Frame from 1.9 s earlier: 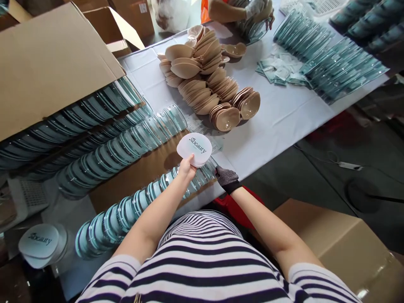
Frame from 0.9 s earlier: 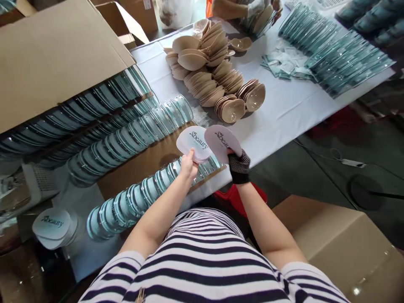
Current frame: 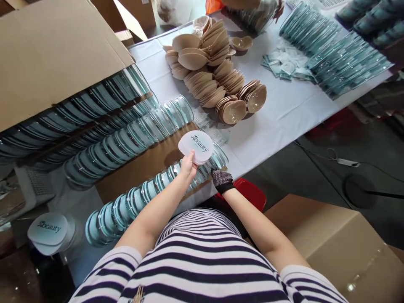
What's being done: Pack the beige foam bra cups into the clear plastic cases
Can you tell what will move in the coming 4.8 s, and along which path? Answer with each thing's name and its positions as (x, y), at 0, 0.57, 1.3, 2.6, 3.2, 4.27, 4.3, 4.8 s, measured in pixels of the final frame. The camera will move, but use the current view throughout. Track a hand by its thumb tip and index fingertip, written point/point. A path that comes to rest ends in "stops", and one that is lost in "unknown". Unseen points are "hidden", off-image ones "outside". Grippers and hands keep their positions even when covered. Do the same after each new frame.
stack of white Sbeauty cards: (196, 146) (195, 145) (182, 154) (180, 152) (171, 160) (170, 159) stops
left hand: (193, 150)/(192, 147) (193, 149)/(192, 146) (187, 161)/(187, 156) (178, 157)/(178, 153) (175, 165)/(175, 162) (166, 163)/(166, 158) stops

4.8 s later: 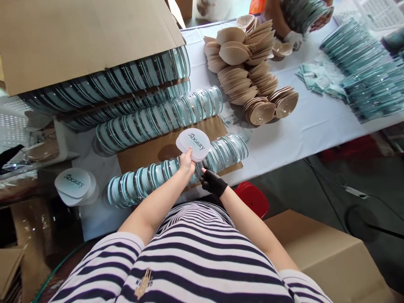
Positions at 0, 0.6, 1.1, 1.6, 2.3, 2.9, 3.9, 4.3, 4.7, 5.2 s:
stack of white Sbeauty cards: (193, 143) (183, 150) (182, 155) (179, 149) (178, 150) (178, 150) (175, 152) (164, 155) stops
white Sbeauty card: hidden (194, 147) (171, 163) (199, 191) (195, 176) hidden hidden hidden hidden hidden
white Sbeauty card: hidden hidden hidden hidden hidden hidden (181, 151) (190, 160) (185, 183) hidden
left hand: (191, 148)/(189, 144) (190, 153)/(189, 150) (173, 164)/(174, 161) (174, 151)/(177, 147) (175, 152)/(176, 148) (175, 153)/(176, 149) (175, 156)/(175, 152) (165, 160)/(166, 157) (160, 156)/(161, 152) (161, 156)/(162, 153)
right hand: (203, 169)/(203, 176) (210, 154)/(212, 143) (181, 171)/(183, 161) (206, 200)/(206, 193) (200, 181)/(203, 181) (196, 180)/(195, 179) (195, 160)/(199, 151) (191, 173)/(192, 169) (185, 192)/(188, 188) (184, 186)/(184, 184)

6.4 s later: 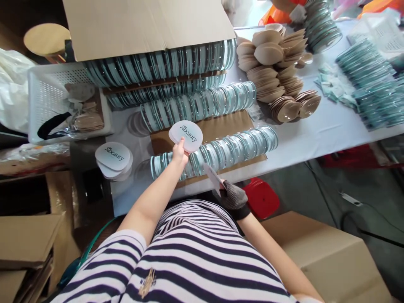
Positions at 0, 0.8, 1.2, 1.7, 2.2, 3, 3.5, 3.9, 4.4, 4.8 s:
stack of white Sbeauty cards: (186, 135) (188, 137) (188, 136) (187, 137) (178, 143) (175, 139) (174, 140) (176, 140) (164, 140) (161, 141)
white Sbeauty card: hidden hidden hidden hidden (198, 142) (192, 171) hidden hidden hidden hidden
white Sbeauty card: hidden hidden hidden hidden hidden hidden hidden hidden (187, 145) (177, 173)
left hand: (184, 136)/(184, 135) (186, 138)/(186, 138) (185, 138)/(185, 138) (185, 139)/(185, 139) (182, 145)/(183, 144) (172, 140)/(172, 139) (171, 141)/(172, 140) (173, 141)/(174, 141) (166, 143)/(167, 143) (158, 141)/(159, 141)
right hand: (222, 184)/(221, 178) (205, 168)/(205, 168) (204, 171)/(203, 172) (207, 156)/(205, 152) (206, 153)/(204, 148) (195, 176)/(197, 176) (190, 176)/(189, 177) (195, 153)/(197, 147) (193, 160)/(192, 154) (181, 184)/(181, 176)

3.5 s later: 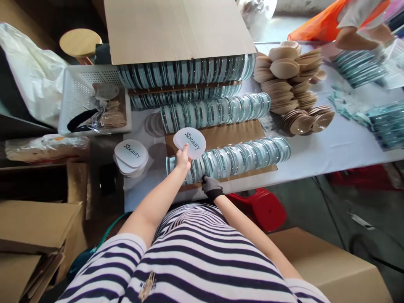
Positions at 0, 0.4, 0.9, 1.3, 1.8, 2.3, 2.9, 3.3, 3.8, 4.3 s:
stack of white Sbeauty cards: (190, 142) (192, 143) (181, 142) (178, 142) (177, 144) (175, 144) (173, 145) (173, 150) (166, 144) (161, 147)
white Sbeauty card: hidden hidden (204, 149) (190, 175) hidden hidden hidden hidden hidden hidden
white Sbeauty card: hidden hidden hidden hidden hidden hidden (183, 146) (188, 152) (176, 176) hidden
left hand: (187, 143)/(187, 142) (190, 144)/(190, 143) (183, 145)/(184, 145) (175, 142)/(175, 142) (174, 143)/(175, 143) (172, 144)/(173, 145) (177, 147)/(178, 148) (178, 152)/(180, 153) (161, 145)/(162, 143) (154, 147)/(160, 145)
right hand: (201, 180)/(200, 180) (211, 157)/(211, 152) (208, 163)/(207, 157) (194, 186)/(193, 178) (192, 178)/(193, 178) (187, 176)/(185, 178) (196, 158)/(202, 145) (194, 164)/(194, 158) (178, 187)/(180, 179) (180, 176)/(181, 175)

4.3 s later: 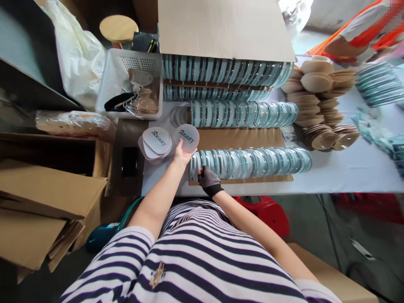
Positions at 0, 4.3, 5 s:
stack of white Sbeauty cards: (186, 138) (175, 172) (175, 172)
row of clear plastic cases: (244, 114) (233, 118) (240, 166)
left hand: (181, 138)/(185, 136) (189, 114)/(192, 113) (203, 162)/(203, 162)
right hand: (201, 170)/(201, 169) (298, 107)/(300, 110) (306, 162)/(300, 164)

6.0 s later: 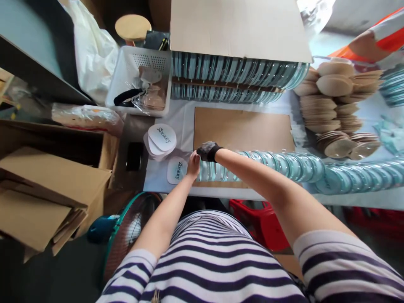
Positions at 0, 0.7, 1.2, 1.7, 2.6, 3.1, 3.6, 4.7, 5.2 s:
left hand: (199, 154)/(201, 150) (199, 156)/(200, 148) (210, 162)/(212, 155) (210, 162)/(211, 155) (224, 170)/(224, 158) (227, 172)/(229, 158) (236, 173)/(236, 160) stops

